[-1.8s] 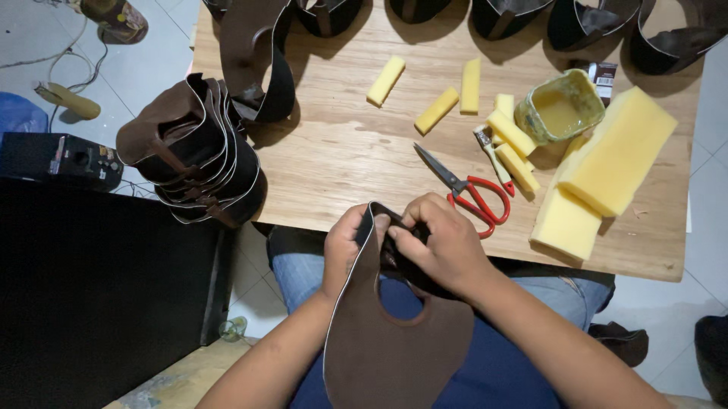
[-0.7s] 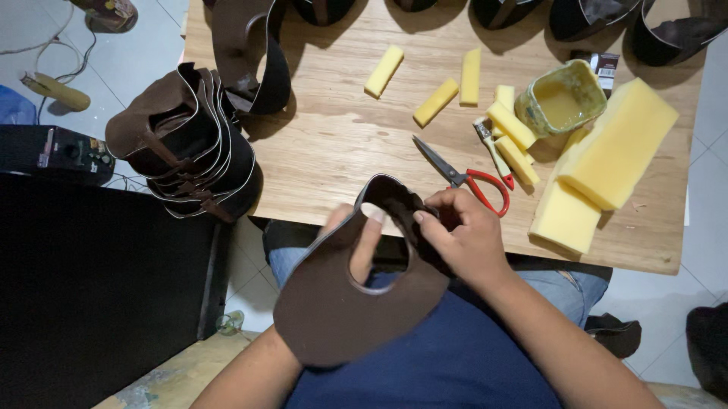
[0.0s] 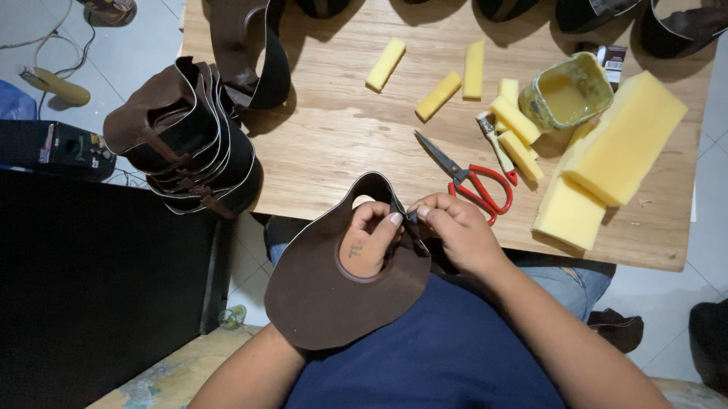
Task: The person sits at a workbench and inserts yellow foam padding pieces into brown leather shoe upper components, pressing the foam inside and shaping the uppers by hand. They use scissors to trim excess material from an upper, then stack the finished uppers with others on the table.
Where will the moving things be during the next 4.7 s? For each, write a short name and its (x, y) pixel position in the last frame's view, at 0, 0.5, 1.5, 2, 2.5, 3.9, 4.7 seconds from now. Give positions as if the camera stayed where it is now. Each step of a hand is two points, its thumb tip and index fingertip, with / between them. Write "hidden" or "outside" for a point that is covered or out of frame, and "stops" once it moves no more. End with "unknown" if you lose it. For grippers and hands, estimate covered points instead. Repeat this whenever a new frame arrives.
brown and black leather shoe upper: (348, 281) (360, 291) (407, 311) (412, 311) (423, 302) (462, 178) (428, 182)
left hand: (399, 222)/(399, 221) (410, 232)/(410, 220) (395, 213)/(400, 210) (397, 222)/(402, 207) (397, 225)/(396, 211) (418, 187)/(409, 159) (413, 186)/(412, 180)
right hand: (420, 213)/(412, 214) (423, 208)/(425, 200) (413, 223)/(434, 224) (423, 210)/(418, 207) (412, 233)/(417, 227) (455, 184)/(441, 172) (428, 202)/(420, 203)

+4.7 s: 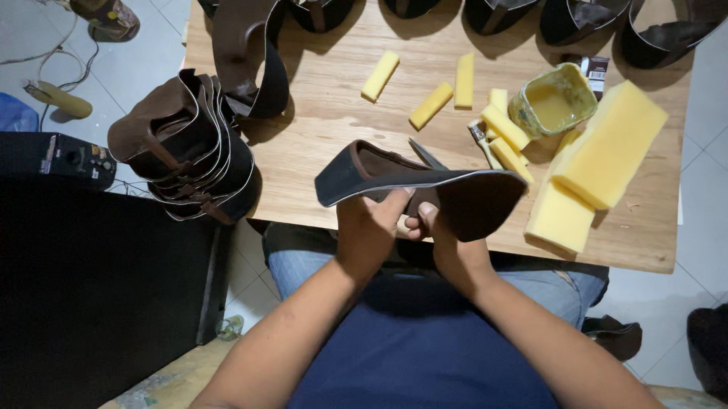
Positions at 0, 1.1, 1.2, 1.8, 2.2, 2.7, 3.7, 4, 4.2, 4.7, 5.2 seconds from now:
brown and black leather shoe upper: (423, 187) (430, 273) (375, 297) (364, 279) (357, 277) (361, 283) (414, 304) (401, 307) (402, 307) (390, 321) (391, 317)
left hand: (409, 191)/(407, 185) (408, 230)/(415, 217) (397, 217)/(405, 212) (408, 221)/(398, 220) (403, 218)/(406, 221) (402, 225)/(401, 227) (405, 221)/(401, 211) (394, 217)/(391, 219) (396, 219)/(391, 223) (402, 225)/(400, 223) (397, 232)/(396, 221)
right hand: (424, 207)/(416, 209) (434, 201)/(429, 181) (433, 202)/(429, 186) (419, 225)/(425, 208) (410, 232)/(418, 213) (420, 218)/(424, 206) (424, 229)/(423, 221) (414, 239)/(423, 220) (409, 238)/(427, 226) (411, 238)/(422, 223) (413, 231)/(415, 227)

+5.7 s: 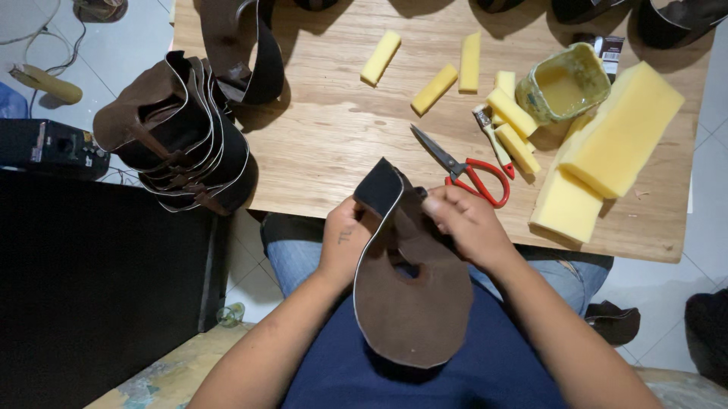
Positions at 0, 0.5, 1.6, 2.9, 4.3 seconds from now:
brown and black leather shoe upper: (409, 281) (373, 276) (448, 51) (471, 202) (399, 205)
left hand: (386, 208)/(391, 200) (407, 228)/(411, 197) (390, 127)/(396, 130) (390, 275)/(415, 291) (390, 236)/(394, 225)
right hand: (426, 209)/(421, 205) (420, 221)/(421, 210) (449, 129)/(441, 117) (514, 313)/(470, 309) (422, 271)/(432, 263)

